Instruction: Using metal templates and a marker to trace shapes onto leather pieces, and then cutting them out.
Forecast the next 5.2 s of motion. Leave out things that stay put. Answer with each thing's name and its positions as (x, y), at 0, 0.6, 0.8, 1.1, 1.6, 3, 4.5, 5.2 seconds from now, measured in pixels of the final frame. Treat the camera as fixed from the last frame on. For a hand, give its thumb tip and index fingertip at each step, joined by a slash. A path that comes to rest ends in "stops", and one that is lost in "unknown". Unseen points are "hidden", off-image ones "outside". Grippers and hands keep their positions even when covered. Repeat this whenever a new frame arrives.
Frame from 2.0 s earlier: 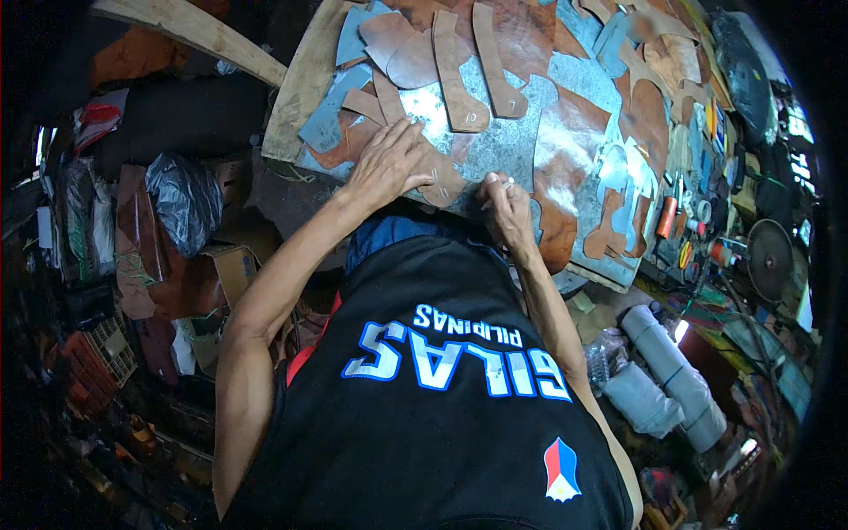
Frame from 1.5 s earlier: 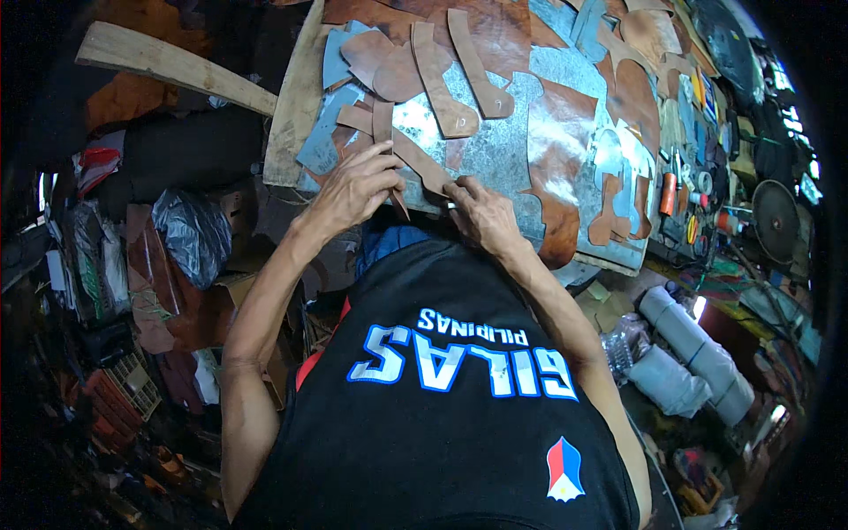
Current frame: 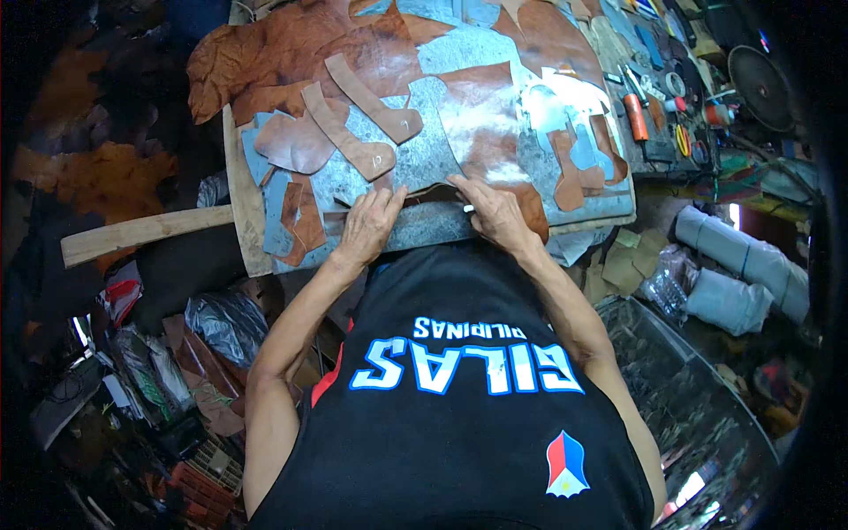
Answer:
white marker pen: (468, 208) (490, 165) (499, 120) hidden hidden (417, 146) (414, 123) (489, 125)
long curved tan leather piece: (424, 193) (417, 155) (428, 96) (437, 89) stops
long curved tan leather piece: (342, 135) (342, 135) (342, 135) (342, 135) (341, 134) (343, 137) (368, 101) (426, 107)
left hand: (391, 211)/(402, 190) (345, 160)/(356, 143) (359, 41)/(359, 17) (338, 131)/(330, 124) (360, 147)/(339, 153) (354, 156)/(344, 155) (385, 139)/(361, 127) (376, 79)/(390, 74)
right hand: (475, 208)/(455, 174) (487, 166)/(472, 146) (486, 122)/(479, 118) (483, 122)/(486, 112) (407, 127)/(420, 107) (394, 148)/(395, 155) (424, 125)/(422, 110) (474, 127)/(471, 125)

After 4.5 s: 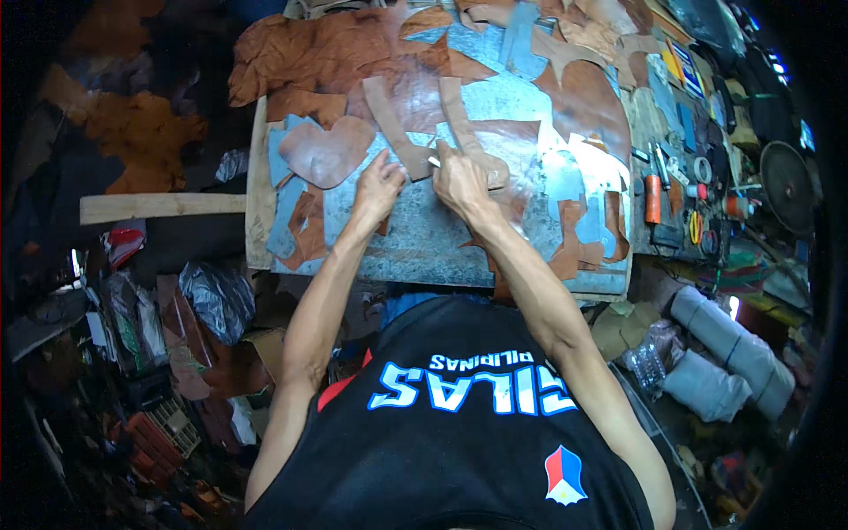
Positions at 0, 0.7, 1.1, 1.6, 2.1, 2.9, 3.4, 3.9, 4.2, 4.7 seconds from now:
white marker pen: (433, 162) (503, 181) (509, 178) (471, 246) (440, 258) (340, 235) (467, 253) (457, 264) (444, 256) (445, 254)
long curved tan leather piece: (394, 132) (446, 154) (457, 141) stops
boot-shaped metal template: (285, 219) (285, 219) (285, 219) (285, 219) (282, 219) (239, 262) (313, 229) (329, 218) (321, 223) (308, 232)
short boot-shaped leather piece: hidden hidden hidden hidden hidden (321, 218) (414, 224) (406, 239) stops
short boot-shaped leather piece: (307, 228) (307, 228) (307, 228) (307, 228) (307, 228) (278, 254) (338, 234) (380, 225) stops
left hand: (403, 170)/(384, 152) (407, 109)/(423, 106) (425, 132)/(427, 132) (307, 233)/(277, 219) (307, 235)/(280, 233) (267, 263)/(262, 254) (330, 244)/(322, 229) (333, 225)/(331, 212) (363, 244)/(357, 217) (415, 256)/(416, 230)
right hand: (442, 166)/(444, 150) (488, 180)/(487, 177) (510, 181)/(516, 165) (468, 243)/(464, 230) (435, 256)/(430, 240) (341, 237)/(342, 222) (447, 243)/(447, 253) (446, 252)/(442, 253) (433, 251)/(436, 248) (434, 249)/(438, 247)

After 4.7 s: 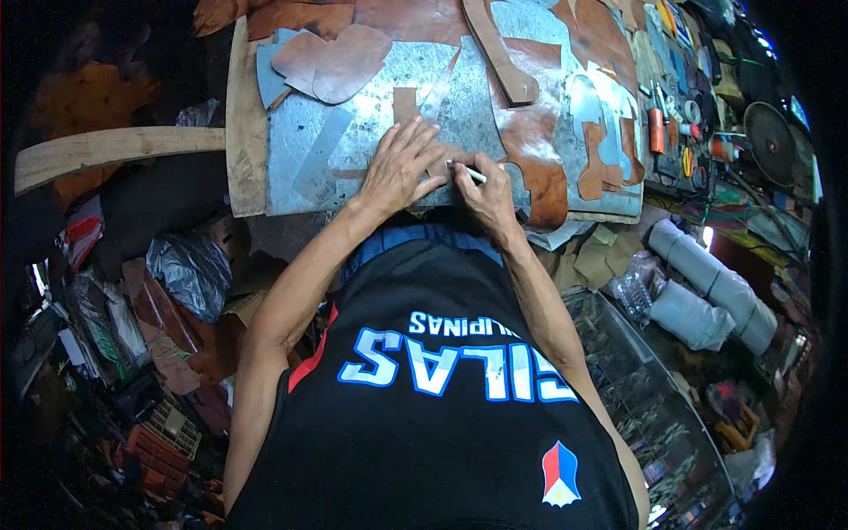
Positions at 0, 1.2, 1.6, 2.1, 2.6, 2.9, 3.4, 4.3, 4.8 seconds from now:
white marker pen: (473, 174) (453, 142) (465, 145) (480, 149) (475, 135) (429, 148) (473, 168) (442, 201) (455, 200)
boot-shaped metal template: (321, 152) (321, 152) (321, 152) (321, 152) (321, 152) (321, 152) (321, 152) (321, 152) (439, 170)
short boot-shaped leather piece: (443, 159) (435, 162) (436, 148) (447, 142) (429, 134) (393, 145) (250, 172) (246, 164) (246, 164)
short boot-shaped leather piece: (405, 109) (405, 109) (406, 117) (389, 138) (393, 151) (391, 191) hidden hidden hidden
left hand: (439, 178)/(439, 149) (400, 174)/(394, 144) (415, 165)/(412, 133) (365, 144)/(370, 144) (372, 168)/(379, 160) (384, 169)/(387, 157) (245, 194)/(242, 179) (319, 224)/(323, 199) (396, 167)/(398, 153)
right hand: (462, 168)/(464, 167) (447, 150)/(451, 152) (448, 169)/(458, 139) (452, 153)/(452, 153) (440, 137)/(438, 138) (408, 151)/(407, 148) (452, 165)/(446, 166) (430, 200)/(427, 194) (441, 214)/(435, 194)

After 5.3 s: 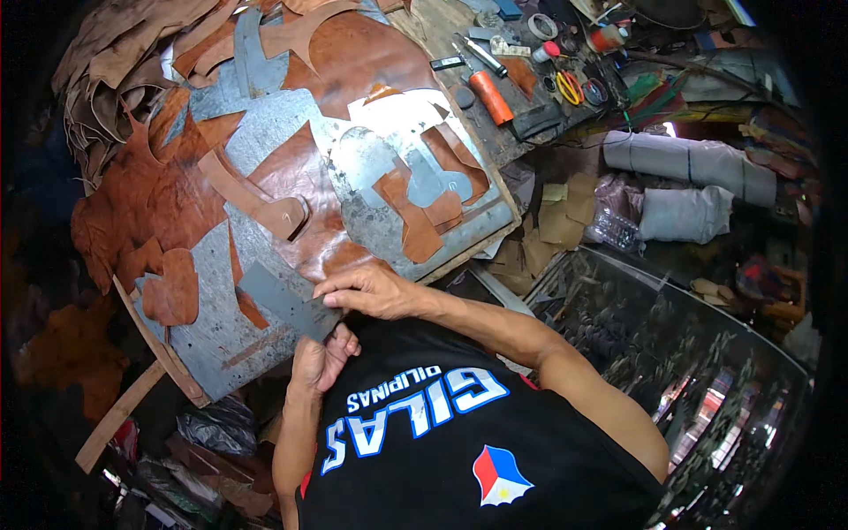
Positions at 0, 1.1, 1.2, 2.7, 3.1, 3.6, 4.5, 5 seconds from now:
white marker pen: hidden hidden hidden hidden hidden hidden (393, 201) (367, 238)
boot-shaped metal template: (285, 302) (359, 164) stops
boot-shaped metal template: (429, 176) (429, 176) (429, 176) (429, 176) (430, 168) (439, 180) (326, 196) outside
short brown leather piece: (456, 162) (456, 162) (456, 162) (456, 162) (448, 158) (463, 159) (313, 233) (305, 273)
left hand: (324, 315)/(340, 312) (361, 308)/(356, 290) (376, 304)/(372, 283) (449, 248)/(439, 202) unknown
right hand: (330, 303)/(316, 296) (471, 194)/(485, 175) (470, 195)/(485, 176) (459, 192)/(475, 179) (452, 192)/(458, 182) (470, 197)/(462, 191) (367, 199)/(364, 198) (425, 83)/(420, 94)

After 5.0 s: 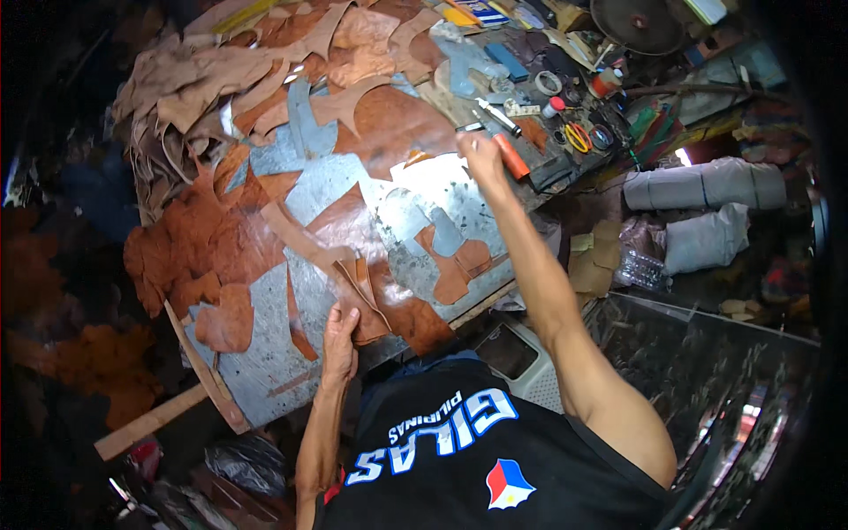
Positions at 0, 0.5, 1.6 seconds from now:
white marker pen: (415, 270) (393, 299) (377, 354)
short brown leather piece: (359, 298) (353, 299) (278, 349)
short brown leather piece: hidden (370, 277) (329, 323)
left hand: (355, 306)/(357, 291) (350, 303)/(357, 293) (323, 373)/(310, 361)
right hand: (461, 140)/(458, 150) (370, 302)/(374, 298) (364, 357)/(360, 351)

